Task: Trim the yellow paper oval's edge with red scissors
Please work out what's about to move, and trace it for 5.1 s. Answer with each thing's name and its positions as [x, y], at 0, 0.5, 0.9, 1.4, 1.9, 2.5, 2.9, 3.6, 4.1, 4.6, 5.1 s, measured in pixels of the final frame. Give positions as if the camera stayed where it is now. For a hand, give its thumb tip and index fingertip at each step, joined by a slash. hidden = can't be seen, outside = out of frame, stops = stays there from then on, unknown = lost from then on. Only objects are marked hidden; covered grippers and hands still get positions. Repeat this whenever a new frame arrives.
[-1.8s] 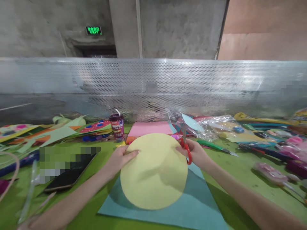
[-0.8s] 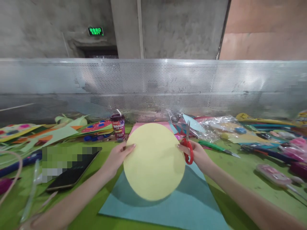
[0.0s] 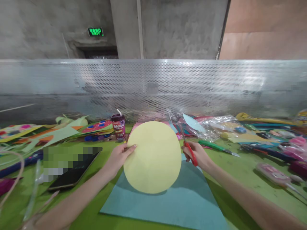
right hand: [182, 147]/[186, 152] [182, 153]/[182, 156] [183, 154]/[184, 158] [182, 155]/[185, 159] [182, 155]/[185, 159] [181, 154]/[184, 159] [182, 154]/[184, 159] [182, 153]/[185, 157] stops

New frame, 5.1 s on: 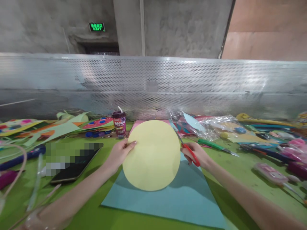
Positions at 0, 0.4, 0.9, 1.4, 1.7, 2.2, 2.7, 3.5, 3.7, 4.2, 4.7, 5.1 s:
yellow paper oval: [152, 155] [152, 156] [151, 156] [151, 151] [152, 151] [152, 150] [152, 151] [151, 150] [151, 150] [151, 149] [150, 145] [150, 145]
left hand: [137, 142]/[138, 143] [138, 142]/[138, 144] [137, 142]/[138, 143] [135, 141]/[136, 143] [136, 141]/[136, 143] [135, 141]/[136, 143] [135, 141]/[136, 142] [136, 141]/[136, 143] [135, 141]/[135, 142] stops

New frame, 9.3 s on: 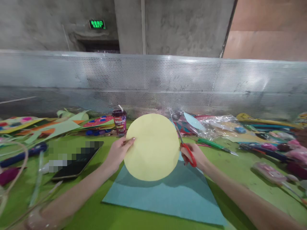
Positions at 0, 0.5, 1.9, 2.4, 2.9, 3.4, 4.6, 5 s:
yellow paper oval: [152, 147] [152, 148] [152, 147] [152, 148] [152, 150] [152, 150] [151, 149] [154, 185]
left hand: [135, 139]/[135, 140] [136, 139]/[136, 141] [135, 139]/[136, 140] [135, 139]/[136, 140] [137, 139]/[137, 141] [136, 139]/[137, 141] [135, 139]/[136, 140] [147, 153]/[145, 157]
right hand: [181, 150]/[184, 156] [180, 150]/[185, 157] [180, 149]/[183, 156] [181, 148]/[185, 155] [181, 150]/[185, 156] [180, 149]/[184, 156] [183, 143]/[187, 145] [177, 151]/[181, 151]

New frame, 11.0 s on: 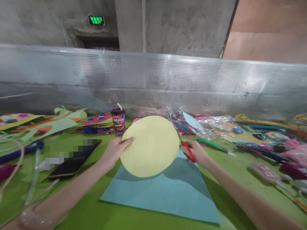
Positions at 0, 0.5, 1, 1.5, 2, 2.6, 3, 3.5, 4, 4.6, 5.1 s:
yellow paper oval: [150, 146] [151, 149] [150, 149] [151, 151] [151, 152] stops

